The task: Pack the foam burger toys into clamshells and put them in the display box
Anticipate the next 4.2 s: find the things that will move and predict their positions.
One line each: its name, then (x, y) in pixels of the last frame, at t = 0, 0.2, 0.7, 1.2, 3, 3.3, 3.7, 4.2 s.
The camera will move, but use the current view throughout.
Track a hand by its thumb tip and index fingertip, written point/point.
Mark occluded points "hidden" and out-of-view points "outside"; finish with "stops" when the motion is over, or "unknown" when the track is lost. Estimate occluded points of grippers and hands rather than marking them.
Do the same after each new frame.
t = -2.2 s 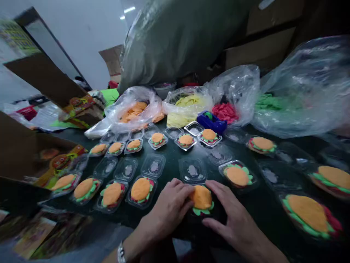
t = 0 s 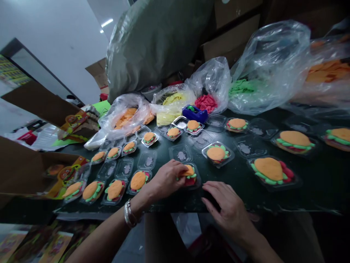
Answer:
left hand: (184, 178)/(189, 174) (184, 175)/(189, 172) (180, 184)/(191, 168) (184, 176)/(192, 164) (189, 179)/(195, 169) (189, 181)/(194, 172) (188, 193)/(195, 175) (180, 151)/(181, 148)
right hand: (206, 196)/(201, 189) (207, 195)/(201, 189) (227, 240)/(220, 237) (205, 229)/(198, 208) (194, 198)/(191, 174) (197, 196)/(195, 177) (199, 198)/(195, 184) (194, 187)/(198, 165)

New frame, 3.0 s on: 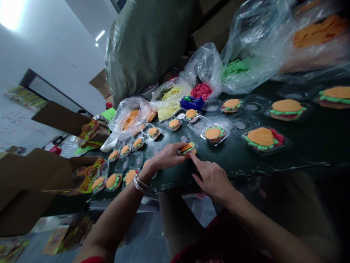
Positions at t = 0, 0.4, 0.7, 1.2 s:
clear clamshell with foam burger: (188, 149) (188, 151) (190, 156) (190, 158)
left hand: (188, 157)/(193, 149) (188, 159)/(192, 151) (188, 169)/(193, 153) (180, 138)/(181, 135)
right hand: (195, 173)/(190, 154) (197, 170)/(193, 155) (198, 171)/(194, 161) (196, 166)/(195, 145)

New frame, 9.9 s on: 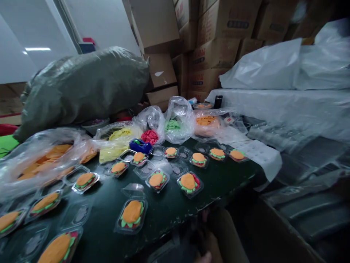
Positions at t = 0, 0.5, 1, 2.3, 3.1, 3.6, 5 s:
clear clamshell with foam burger: (132, 214) (132, 214) (132, 214) (130, 225) (131, 227) (136, 225) (134, 243)
pink cloth with black trim: hidden (198, 128) (169, 139) stops
right hand: (196, 225)/(196, 226) (182, 124)/(183, 123) (138, 168)/(140, 163) (134, 243)/(126, 212) (142, 240)/(134, 209) (145, 234)/(137, 211) (139, 222)/(142, 223)

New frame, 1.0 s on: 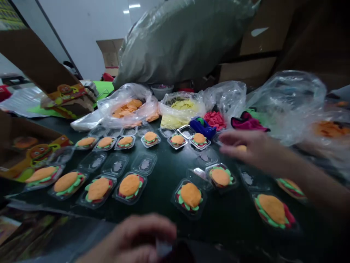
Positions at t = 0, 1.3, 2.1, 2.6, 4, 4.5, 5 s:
clear clamshell with foam burger: (190, 197) (185, 199) (186, 201) (190, 202) (197, 228) (219, 235) (223, 240)
left hand: (164, 253)/(173, 230) (179, 212)/(184, 186) (182, 219)/(186, 193) (182, 216)/(192, 195) (188, 209)/(186, 209) (196, 223)/(195, 216) (205, 238)/(197, 235)
right hand: (220, 152)/(217, 145) (185, 216)/(184, 185) (191, 218)/(190, 186) (197, 216)/(193, 190) (211, 215)/(208, 214) (241, 229)/(237, 223) (251, 244)/(245, 237)

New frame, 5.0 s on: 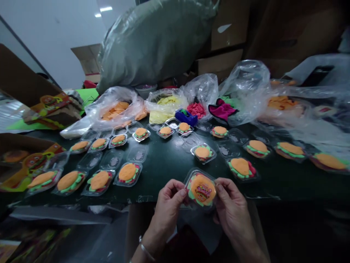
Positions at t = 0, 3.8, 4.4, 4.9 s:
clear clamshell with foam burger: (201, 190) hidden hidden (152, 178)
blue tape dispenser: (186, 118) (180, 121) stops
right hand: (217, 185)/(217, 185) (182, 115)/(184, 116) (184, 118)/(187, 118) (183, 124)/(187, 122)

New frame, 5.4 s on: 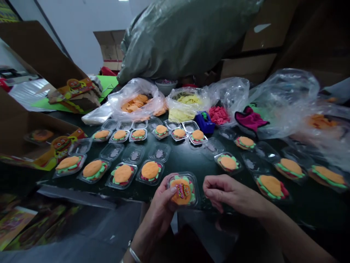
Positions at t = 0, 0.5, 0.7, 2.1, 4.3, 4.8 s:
clear clamshell with foam burger: (182, 191) (216, 217) (214, 196) (233, 228) hidden (3, 158)
left hand: (179, 186)/(179, 176) (211, 222)/(205, 188) (207, 192)/(195, 180) (212, 210)/(205, 198) unknown
right hand: (203, 195)/(212, 205) (213, 181)/(211, 185) (216, 177)/(213, 178) (235, 221)/(227, 219) unknown

